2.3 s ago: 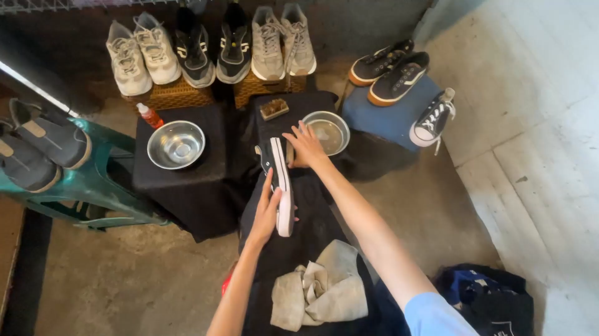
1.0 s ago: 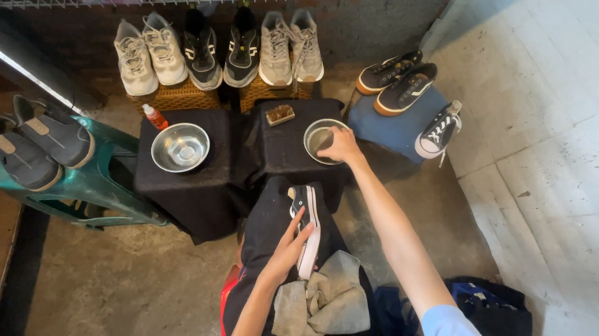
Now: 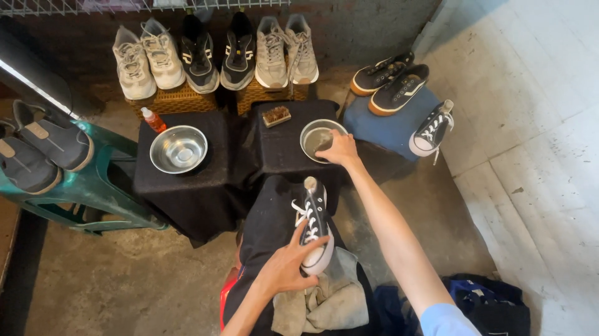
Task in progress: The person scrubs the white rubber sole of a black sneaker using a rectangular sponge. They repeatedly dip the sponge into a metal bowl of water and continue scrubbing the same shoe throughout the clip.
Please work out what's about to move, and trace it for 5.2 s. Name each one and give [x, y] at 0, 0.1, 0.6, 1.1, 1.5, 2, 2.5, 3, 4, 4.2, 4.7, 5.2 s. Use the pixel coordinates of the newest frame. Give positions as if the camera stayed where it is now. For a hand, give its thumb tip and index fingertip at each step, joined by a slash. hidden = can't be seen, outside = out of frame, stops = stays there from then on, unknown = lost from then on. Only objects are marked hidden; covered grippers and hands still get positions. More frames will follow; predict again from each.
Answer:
black canvas sneaker with white sole: [315, 224] [317, 228] [321, 229] [318, 229] [314, 212] [318, 222] [324, 231] [321, 217] [324, 211] [322, 213] [324, 218] [323, 218]
rectangular scrubbing sponge: [325, 145] [325, 145] [323, 144] [324, 142] [329, 134] [328, 138] [327, 138] [332, 136] [350, 214] [343, 207] [344, 209] [342, 217]
left hand: [313, 279]/[329, 240] [311, 283]/[331, 247] [309, 273]/[346, 260] [312, 259]/[340, 263] [324, 253]/[333, 212] [345, 248]/[325, 196] [349, 254]/[333, 202] [345, 240]/[327, 190] [344, 231]/[323, 175] [344, 231]/[327, 182] [346, 239]/[333, 188] [343, 235]/[331, 191]
right hand: [316, 154]/[330, 131] [316, 154]/[331, 131] [314, 153]/[328, 132] [315, 151]/[332, 127] [317, 141]/[338, 118] [315, 145]/[337, 121] [314, 149]/[332, 124] [318, 143]/[340, 123] [345, 247]/[351, 191] [342, 240]/[338, 185] [344, 235]/[335, 187] [341, 246]/[330, 197]

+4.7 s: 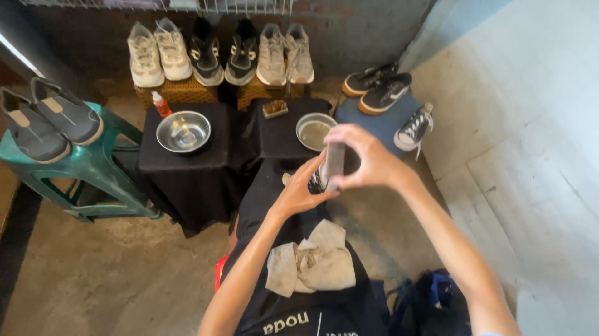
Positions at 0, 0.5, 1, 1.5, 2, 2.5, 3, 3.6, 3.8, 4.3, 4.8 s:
rectangular scrubbing sponge: [335, 162] [334, 168] [328, 169] [335, 161] [333, 152] [338, 153] [345, 160] [337, 167] [350, 148] [344, 143] [339, 155]
left hand: [337, 198]/[326, 152] [333, 196]/[324, 157] [332, 196]/[325, 158] [336, 195]/[328, 154] [335, 190]/[327, 152] [331, 185]/[321, 141] [331, 187]/[321, 142] [325, 189]/[325, 144] [336, 191]/[328, 146] [335, 189]/[325, 142] [329, 186]/[321, 140]
right hand: [335, 186]/[328, 143] [332, 194]/[324, 151] [329, 196]/[318, 156] [332, 185]/[328, 142] [327, 179]/[328, 131] [324, 179]/[345, 135] [329, 185]/[358, 145] [318, 193]/[345, 155] [334, 166]/[363, 128] [331, 164]/[352, 122] [322, 178]/[347, 137]

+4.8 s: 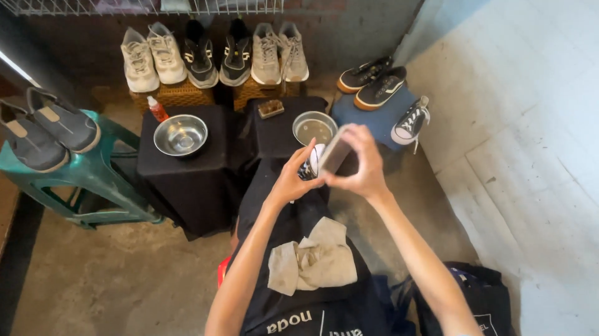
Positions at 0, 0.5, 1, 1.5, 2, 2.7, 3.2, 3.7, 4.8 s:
black canvas sneaker with white sole: [312, 164] [314, 165] [314, 173] [314, 179] [313, 183] [312, 189] [317, 188] [317, 189] [310, 186]
rectangular scrubbing sponge: [334, 152] [340, 160] [337, 159] [328, 157] [325, 160] [322, 169] [327, 158] [325, 158] [323, 173]
left hand: [327, 183]/[316, 138] [325, 184]/[315, 139] [332, 192]/[322, 146] [333, 194]/[325, 156] [333, 201]/[324, 160] [330, 209]/[320, 167] [333, 209]/[320, 166] [331, 211]/[318, 172] [330, 207]/[315, 163]
right hand: [319, 176]/[342, 134] [325, 187]/[352, 151] [329, 182]/[341, 135] [324, 175]/[324, 137] [323, 181]/[316, 139] [322, 191]/[314, 149] [323, 179]/[318, 140] [322, 175]/[322, 141] [327, 200]/[318, 146]

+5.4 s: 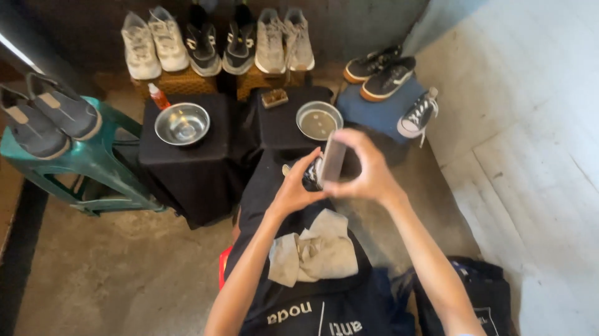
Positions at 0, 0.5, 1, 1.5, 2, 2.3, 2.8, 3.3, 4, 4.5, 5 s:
black canvas sneaker with white sole: [314, 175] [316, 166] [317, 168] [316, 170] [314, 173] [313, 173] [314, 164] stops
rectangular scrubbing sponge: [332, 160] [331, 169] [340, 169] [337, 169] [333, 164] [334, 152] [332, 158] [346, 162] [376, 145] [352, 157] [330, 177]
left hand: [331, 197]/[318, 148] [328, 188]/[316, 142] [327, 190]/[317, 143] [326, 190]/[318, 144] [328, 195]/[320, 148] [330, 193]/[319, 147] [327, 187]/[317, 141] [330, 180]/[316, 134] [335, 182]/[316, 134] [334, 185]/[321, 136] [333, 182]/[319, 139]
right hand: [322, 191]/[334, 136] [319, 200]/[340, 157] [324, 200]/[353, 163] [324, 201]/[349, 160] [322, 198]/[340, 148] [325, 180]/[343, 129] [321, 189]/[339, 144] [325, 189]/[359, 154] [351, 155]/[397, 137] [328, 178]/[369, 150] [316, 199]/[340, 168]

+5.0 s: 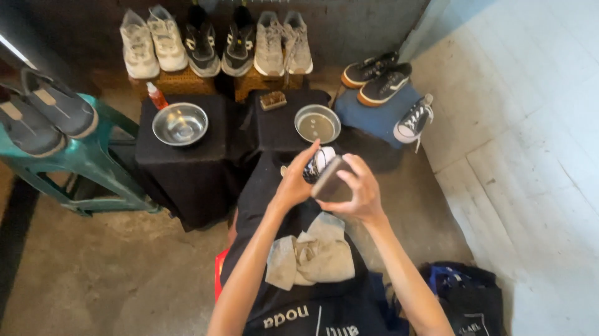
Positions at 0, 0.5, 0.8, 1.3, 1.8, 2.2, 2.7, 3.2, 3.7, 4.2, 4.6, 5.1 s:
black canvas sneaker with white sole: [317, 165] [319, 172] [320, 179] [313, 178] [310, 178] [322, 175] [312, 157] [313, 163] [312, 164] [310, 166] [312, 167] [313, 171]
rectangular scrubbing sponge: [329, 178] [354, 156] [346, 153] [331, 163] [326, 173] [344, 142] [343, 127] [319, 119] [322, 119] [327, 111] [331, 111] [333, 113]
left hand: [332, 184]/[319, 141] [334, 193]/[320, 146] [334, 200]/[326, 156] [330, 196]/[324, 155] [327, 195]/[324, 157] [335, 195]/[327, 152] [329, 174]/[311, 132] [332, 185]/[317, 147] [330, 187]/[318, 149] [328, 189]/[316, 150] [330, 191]/[319, 151] [328, 198]/[321, 158]
right hand: [315, 201]/[340, 170] [334, 179]/[376, 143] [334, 177]/[348, 133] [328, 191]/[325, 144] [325, 201]/[320, 150] [333, 168]/[347, 120] [330, 134]/[343, 116] [308, 127]/[322, 112] [309, 127]/[331, 107] [312, 117]/[337, 99] [316, 116]/[341, 100] [320, 119]/[344, 101]

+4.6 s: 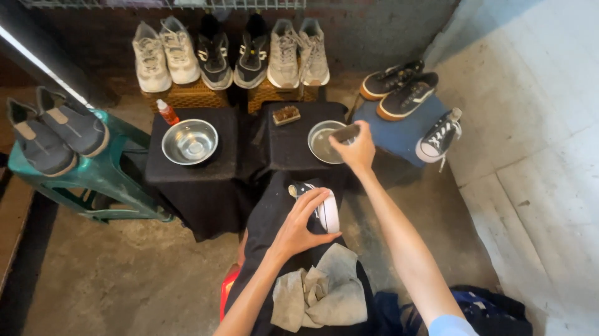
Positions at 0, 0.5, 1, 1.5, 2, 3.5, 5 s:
black canvas sneaker with white sole: [321, 207] [322, 211] [320, 221] [317, 221] [315, 225] stops
rectangular scrubbing sponge: [345, 133] [348, 138] [354, 233] [342, 231] [340, 237] [340, 220] [327, 229]
left hand: [340, 235]/[329, 192] [338, 241]/[332, 198] [329, 253]/[328, 204] [334, 254]/[332, 209] [336, 269]/[331, 216] [334, 274]/[326, 222] [331, 277]/[318, 224]
right hand: [329, 139]/[357, 122] [333, 144]/[360, 125] [353, 275]/[353, 219] [333, 263]/[339, 215] [334, 264]/[339, 221] [331, 240]/[338, 204] [325, 254]/[316, 203]

